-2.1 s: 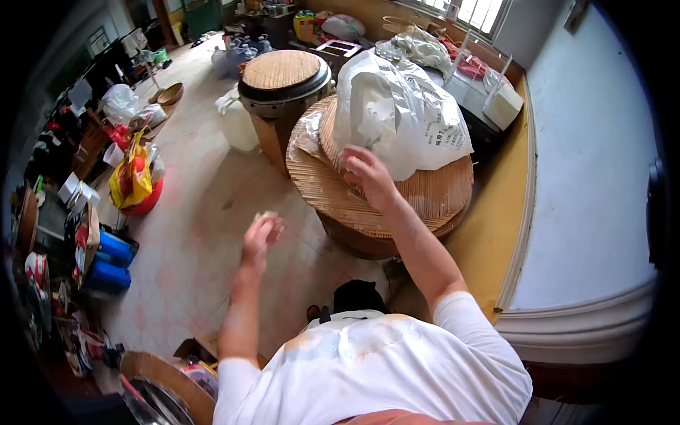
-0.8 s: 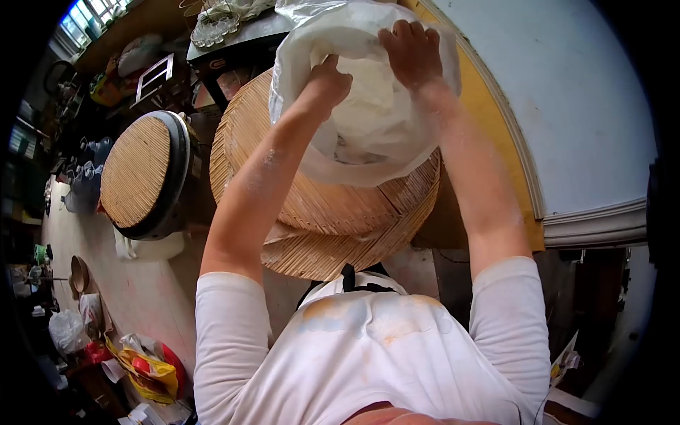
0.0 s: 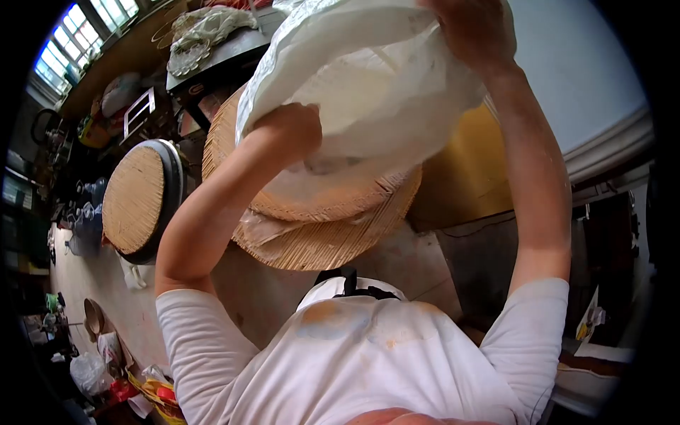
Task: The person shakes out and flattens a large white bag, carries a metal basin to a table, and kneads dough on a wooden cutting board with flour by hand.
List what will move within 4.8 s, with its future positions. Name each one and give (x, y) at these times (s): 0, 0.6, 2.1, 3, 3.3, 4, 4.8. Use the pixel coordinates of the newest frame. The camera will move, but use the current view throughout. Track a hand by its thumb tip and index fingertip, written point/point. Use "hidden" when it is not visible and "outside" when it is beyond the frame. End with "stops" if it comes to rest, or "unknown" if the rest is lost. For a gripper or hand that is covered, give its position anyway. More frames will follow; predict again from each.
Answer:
large white woven sack with printed text: (367, 90) (531, 317) (583, 302) (590, 198) (590, 178) (589, 179) (573, 116)
left hand: (314, 128)/(305, 118) (450, 311)/(457, 297) (610, 286)/(607, 289) (588, 207)/(586, 206) (588, 191)/(586, 189) (576, 157)/(572, 155) (555, 95)/(552, 95)
right hand: (441, 15)/(436, 11) (586, 312)/(587, 297) (591, 297)/(592, 294) (596, 218)/(595, 210) (592, 200)/(590, 197) (594, 193)/(593, 193) (581, 135)/(580, 136)

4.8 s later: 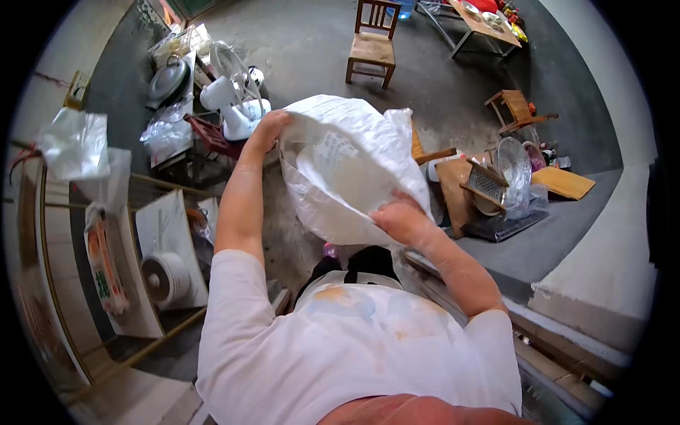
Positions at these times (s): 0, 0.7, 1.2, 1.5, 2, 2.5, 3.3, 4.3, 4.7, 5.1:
large white woven sack with printed text: (353, 168) (383, 36) (401, 15) (434, 18) (476, 14) (482, 9) (453, 19) (448, 35) (442, 31) (454, 27)
left hand: (290, 119)/(296, 119) (349, 15)/(345, 21) outside outside (391, 12)/(392, 14) (397, 50)/(394, 50) (392, 28)/(393, 26) (410, 48)/(412, 47) (402, 43)/(404, 43) (414, 24)/(414, 21)
right hand: (380, 224)/(376, 224) (409, 55)/(402, 55) (416, 37)/(413, 40) (442, 31)/(442, 34) (489, 19)/(483, 18) (489, 13)/(485, 10) (488, 22)/(492, 15) (469, 27)/(464, 25) (474, 25)/(471, 22) (492, 36)/(489, 34)

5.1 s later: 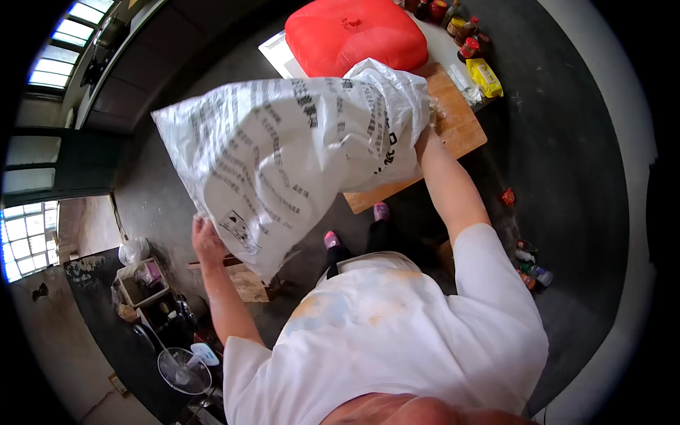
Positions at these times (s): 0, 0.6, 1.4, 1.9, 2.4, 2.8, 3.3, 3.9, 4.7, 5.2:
large white woven sack with printed text: (289, 154) (322, 108) (359, 102) (359, 96) (357, 120) (349, 114) (318, 189) (298, 253) (286, 299) (265, 372)
left hand: (211, 220)/(209, 212) (207, 141)/(206, 132) (257, 93)/(256, 85) (254, 99)/(254, 88) (231, 124)/(229, 114) (211, 170)/(207, 162) (235, 265)/(233, 258) (227, 299)/(228, 292) (267, 340)/(266, 339) (275, 414)/(276, 413)
right hand: (401, 90)/(394, 84) (422, 91)/(415, 86) (438, 98)/(431, 92) (443, 99)/(437, 93) (452, 105)/(446, 99) (457, 101)/(452, 95) (391, 163)/(381, 151) (310, 303)/(310, 301) (317, 290)/(299, 284) (236, 315)/(232, 316)

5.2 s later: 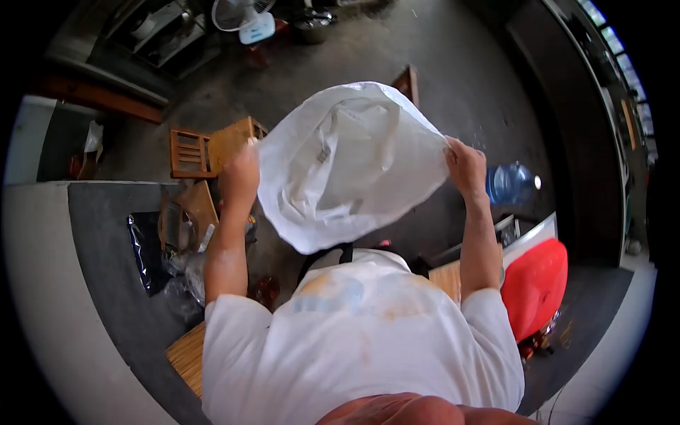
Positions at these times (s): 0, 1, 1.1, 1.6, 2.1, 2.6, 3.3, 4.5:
large white woven sack with printed text: (351, 161) (225, 61) (213, 56) (167, 45) (147, 35) (86, 79) (77, 138) (50, 136)
left hand: (252, 152)/(252, 151) (202, 37)/(205, 38) (192, 35)/(192, 38) (178, 85)/(171, 80) (156, 99)/(158, 98) (96, 129)/(95, 132) (78, 159)/(80, 162) (52, 166)/(49, 165)
right hand: (449, 150)/(446, 140) (209, 50)/(218, 44) (197, 43)/(208, 40) (146, 22)/(152, 18) (127, 1)/(130, 1) (89, 85)/(90, 82) (67, 124)/(66, 125) (41, 137)/(43, 135)

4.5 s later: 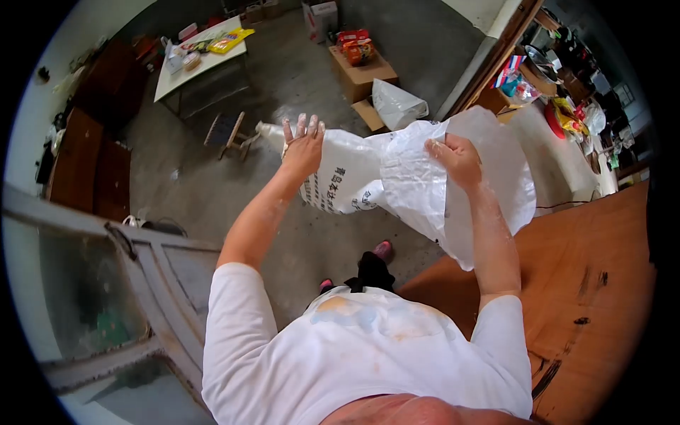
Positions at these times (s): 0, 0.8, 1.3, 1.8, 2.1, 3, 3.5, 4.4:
large white woven sack with printed text: (409, 175) (508, 133) (556, 143) (578, 153) (574, 159) (589, 171) (591, 166) (603, 155)
left hand: (312, 146)/(319, 126) (374, 130)/(374, 127) (489, 138)/(496, 119) (541, 132)/(535, 130) (559, 135)/(553, 133) (588, 156)/(586, 156) (577, 127)/(574, 134) (597, 127)/(595, 131)
right hand: (428, 144)/(428, 153) (572, 101)/(574, 112) (583, 115)/(584, 121) (607, 136)/(609, 136) (599, 140)/(600, 138) (570, 173)/(568, 174) (573, 167)/(571, 170) (600, 164)/(594, 166)

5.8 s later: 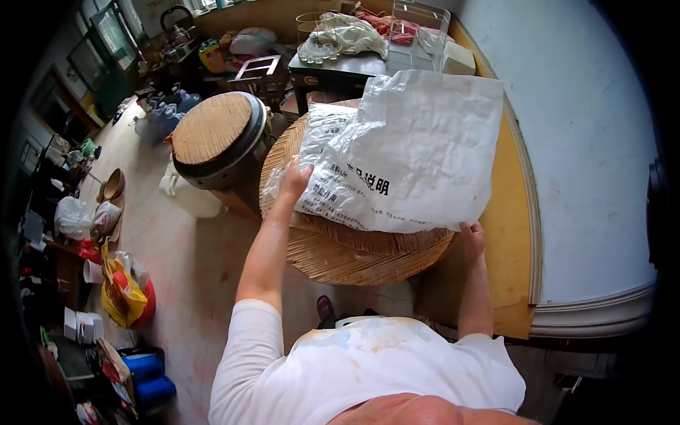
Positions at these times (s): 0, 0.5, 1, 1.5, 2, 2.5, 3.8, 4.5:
large white woven sack with printed text: (398, 157) (368, 173) (374, 171) (374, 171) (374, 173) (373, 177) (354, 179) (354, 179)
left hand: (312, 164)/(299, 154) (289, 205)/(291, 208) (342, 163)/(337, 143) (290, 179)/(301, 168) (300, 178)/(309, 171) (369, 176)/(364, 155) (248, 256)/(242, 247) outside
right hand: (462, 222)/(461, 215) (447, 219)/(452, 225) (434, 184)/(437, 160) (455, 186)/(440, 173) (446, 189)/(433, 180) (397, 186)/(397, 163) (416, 181)/(414, 159) (261, 342)/(252, 334)

